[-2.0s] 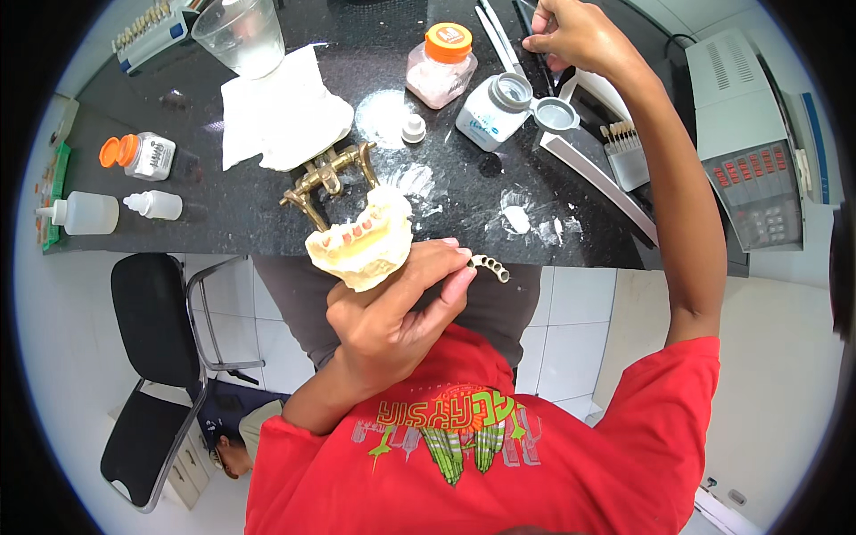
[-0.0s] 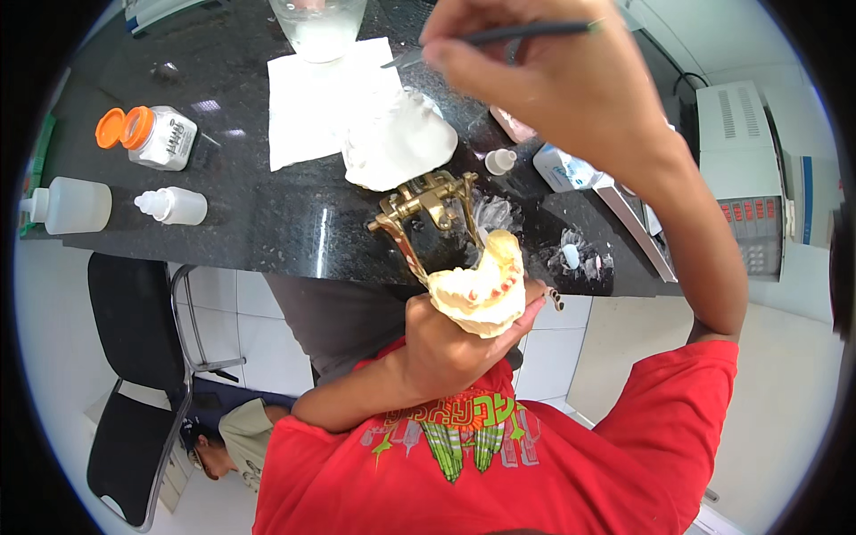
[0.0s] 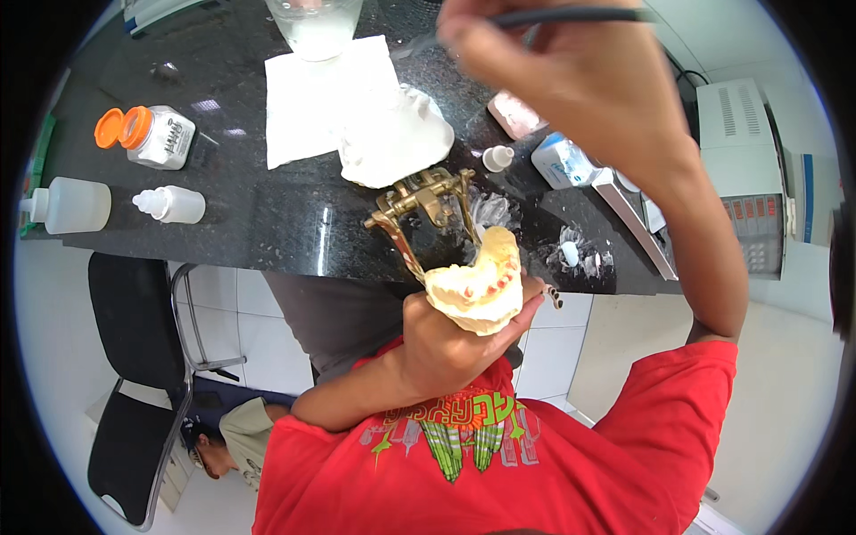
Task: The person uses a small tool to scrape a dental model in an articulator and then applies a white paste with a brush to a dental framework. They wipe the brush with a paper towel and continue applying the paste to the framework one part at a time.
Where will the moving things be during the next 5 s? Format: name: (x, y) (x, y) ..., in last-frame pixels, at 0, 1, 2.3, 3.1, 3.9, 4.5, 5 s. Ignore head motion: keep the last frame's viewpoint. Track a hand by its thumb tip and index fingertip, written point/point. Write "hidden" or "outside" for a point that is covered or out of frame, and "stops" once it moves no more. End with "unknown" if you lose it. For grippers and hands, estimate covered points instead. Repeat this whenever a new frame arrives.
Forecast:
dark-handled brush: (528, 19) (621, 311) (620, 310) (652, 290) (651, 290) (628, 308) (625, 306)
left hand: (518, 294)/(526, 286) (517, 303)/(532, 279) (512, 303)/(533, 285) (529, 312)/(557, 287) (529, 306)/(554, 279) (525, 300)/(552, 277) (531, 298)/(555, 277)
right hand: (493, 33)/(481, 6) (590, 317)/(609, 297) (599, 317)/(615, 297) (624, 285)/(636, 274) (625, 293)/(640, 276) (609, 319)/(626, 301) (604, 315)/(619, 300)

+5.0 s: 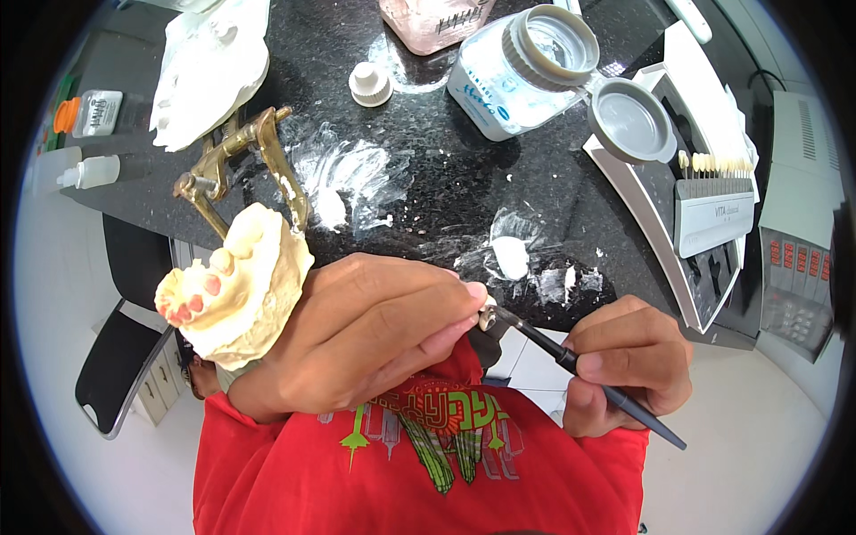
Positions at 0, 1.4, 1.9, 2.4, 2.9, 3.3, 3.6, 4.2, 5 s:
curved dental bridge framework: (487, 314) (485, 316) (487, 313) (498, 319) (497, 313) (496, 313) (497, 314) (478, 329) (479, 316)
dark-handled brush: (588, 373) (589, 371) (591, 371) (589, 375) (584, 379) (585, 379) (585, 380) (654, 359) (640, 348)
left hand: (443, 310)/(470, 293) (451, 310)/(472, 294) (447, 308)/(474, 293) (446, 310)/(469, 290) (450, 313)/(470, 296) (451, 315)/(470, 295) (450, 314)/(469, 294) (436, 321)/(444, 308) (453, 329)/(453, 335)
right hand: (553, 372)/(579, 362) (551, 370)/(583, 360) (552, 369)/(583, 358) (561, 374)/(590, 372) (545, 378)/(573, 369) (546, 379)/(577, 367) (551, 382)/(581, 371) (616, 331)/(642, 320) (600, 321)/(628, 311)

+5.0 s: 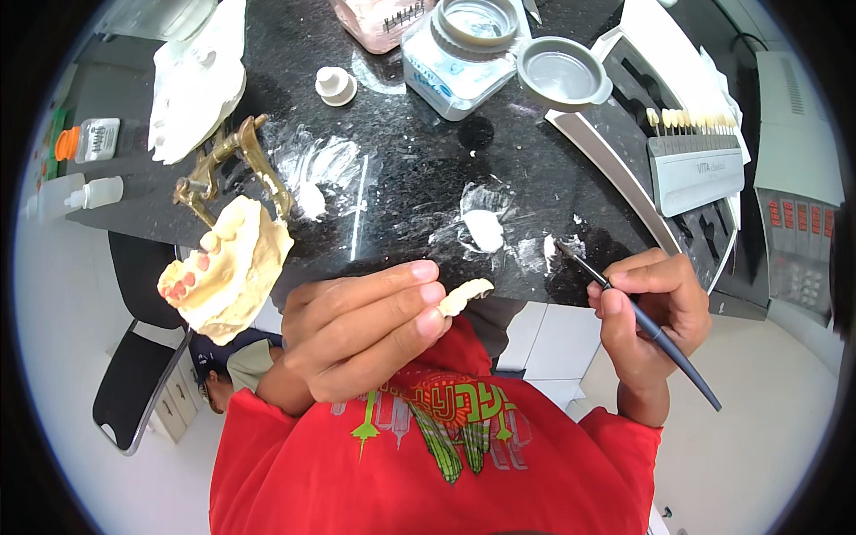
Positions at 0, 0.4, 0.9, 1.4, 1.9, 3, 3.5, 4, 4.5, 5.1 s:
curved dental bridge framework: (464, 293) (473, 292) (465, 299) (469, 301) (470, 302) (457, 301) (448, 241) (443, 232) (447, 230) (463, 227)
dark-handled brush: (637, 317) (599, 351) (570, 351) (566, 349) (566, 348) (597, 340) (637, 345) (641, 320) (640, 318) (604, 341)
left hand: (443, 309)/(436, 311) (437, 299)/(434, 284) (425, 290)/(433, 277) (423, 292)/(431, 277) (423, 290)/(434, 275) (425, 314)/(424, 293) (422, 276)/(422, 264) (414, 247)/(418, 251) (419, 252)/(427, 251) (433, 255)/(433, 250)
right hand: (593, 293)/(619, 280) (556, 362)/(590, 344) (525, 356)/(560, 336) (521, 353)/(554, 331) (523, 354)/(557, 331) (557, 351)/(601, 325) (603, 340)/(639, 315) (604, 298)/(625, 286) (597, 296)/(619, 282) (562, 347)/(589, 330)

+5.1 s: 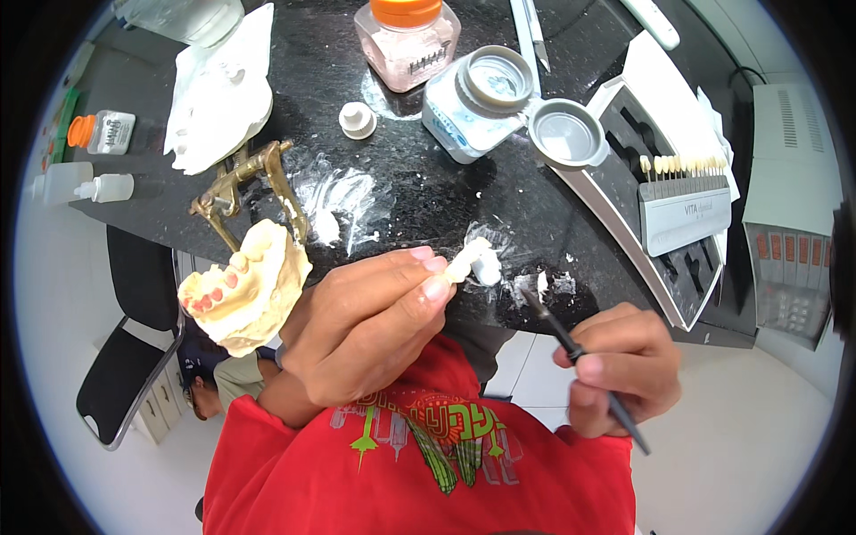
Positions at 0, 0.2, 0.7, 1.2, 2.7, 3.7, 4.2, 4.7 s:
dark-handled brush: (588, 369) (552, 369) (545, 366) (547, 367) (545, 368) (631, 346) (631, 345) (572, 374)
left hand: (434, 285)/(437, 282) (441, 290)/(444, 284) (442, 292)/(445, 287) (437, 308)/(441, 283) (440, 305)/(445, 282) (431, 284)/(440, 279) (431, 284)/(440, 280) (439, 291)/(446, 279)
right hand: (550, 373)/(575, 359) (516, 367)/(552, 355) (511, 361)/(541, 352) (511, 362)/(542, 353) (509, 366)/(535, 357) (596, 328)/(612, 320) (594, 328)/(611, 318) (537, 378)/(561, 368)

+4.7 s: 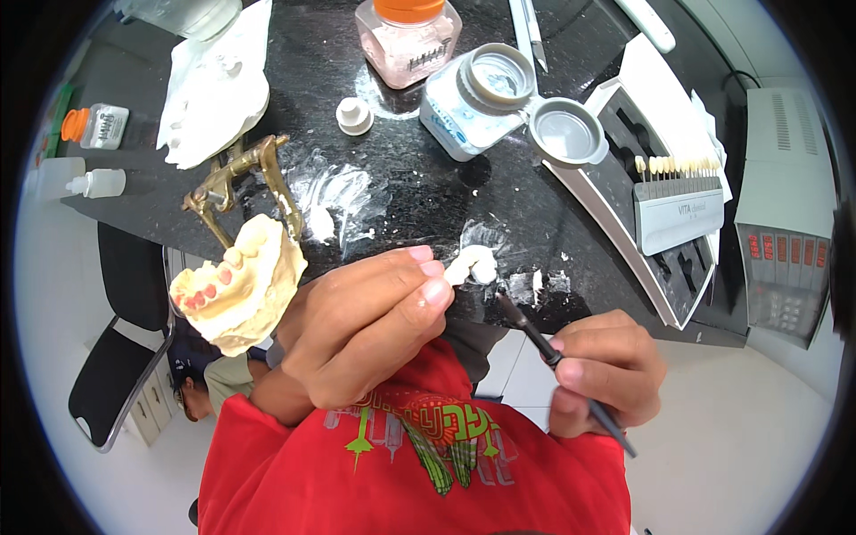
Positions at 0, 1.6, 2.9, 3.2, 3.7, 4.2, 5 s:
curved dental bridge framework: (463, 263) (462, 266) (463, 267) (460, 268) (469, 306) (537, 336) (562, 374)
dark-handled brush: (567, 372) (541, 368) (545, 366) (554, 368) (759, 201) (726, 161) (678, 366)
folded white paper towel: (706, 123) (706, 123) (706, 123) (706, 123) (706, 123) (696, 118) (559, 280)
left hand: (433, 290)/(442, 277) (434, 299)/(445, 283) (433, 300)/(444, 286) (434, 296)/(445, 288) (434, 313)/(441, 326) (490, 322)/(495, 340) (522, 347)/(533, 330)
right hand: (532, 377)/(557, 366) (510, 360)/(532, 360) (513, 358)/(534, 355) (522, 362)/(546, 352) (749, 141)/(747, 134) (706, 131)/(707, 132) (634, 310)/(618, 283)

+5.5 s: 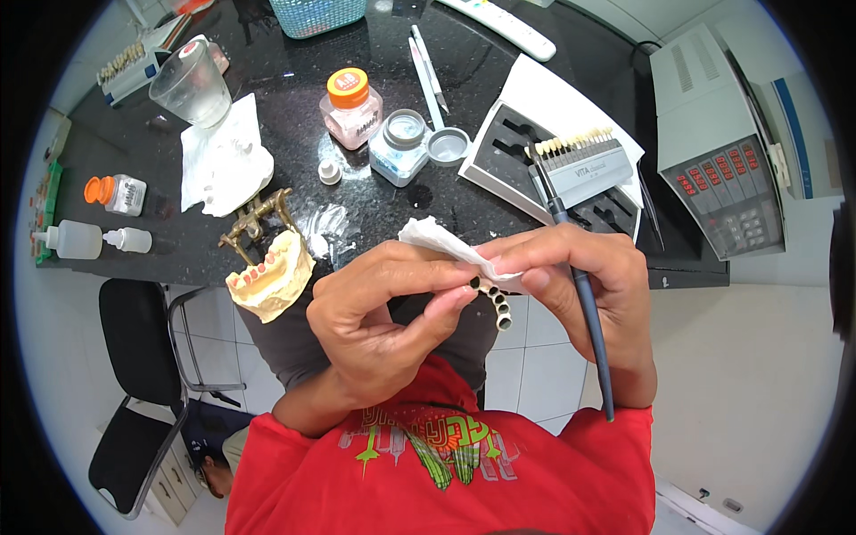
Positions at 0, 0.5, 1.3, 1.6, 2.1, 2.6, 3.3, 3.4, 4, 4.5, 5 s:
curved dental bridge framework: (496, 300) (495, 298) (481, 272) (477, 264) (477, 265) (476, 264) (432, 276) (429, 274) (428, 277) (429, 274) (440, 266)
dark-handled brush: (579, 274) (574, 280) (681, 215) (606, 303) (590, 284) (581, 266) (576, 295) (574, 293) (562, 293) (565, 294) (548, 302)
folded white paper towel: (457, 249) (453, 248) (562, 124) stops
left hand: (462, 293)/(462, 269) (464, 290)/(460, 268) (448, 278)/(444, 256) (446, 275)/(437, 253) (448, 278)/(438, 255) (444, 278)/(438, 259) (411, 294)/(404, 280) (409, 294)/(402, 280) (411, 300)/(406, 280) (412, 299)/(407, 279) (424, 293)/(412, 277)
right hand: (516, 274)/(496, 259) (506, 287)/(491, 268) (667, 123)/(685, 99) (506, 293)/(542, 256) (498, 270)/(510, 255) (496, 262)/(502, 237) (543, 287)/(553, 270) (536, 290)/(551, 273) (523, 292)/(546, 278) (530, 293)/(542, 277) (525, 324)/(533, 299)

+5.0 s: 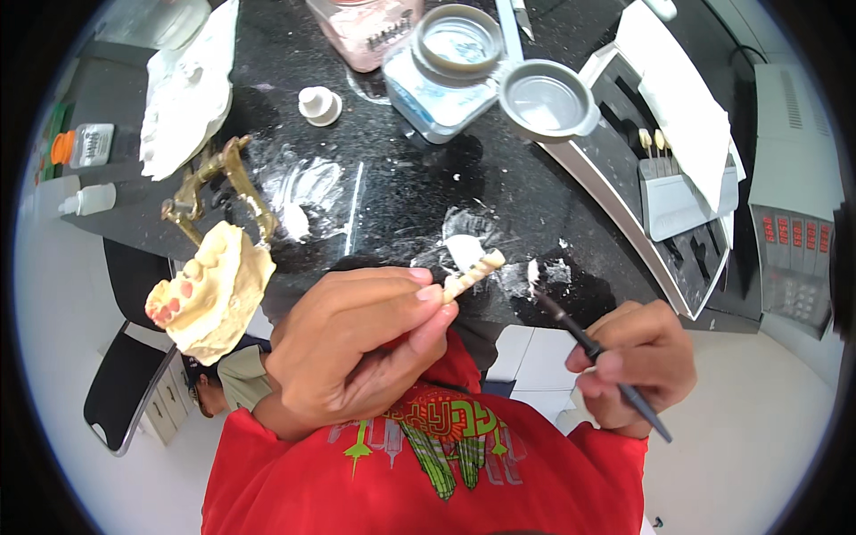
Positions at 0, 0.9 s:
dark-handled brush: (605, 362) (543, 367)
right hand: (564, 371)/(591, 364) (506, 373)/(539, 359)

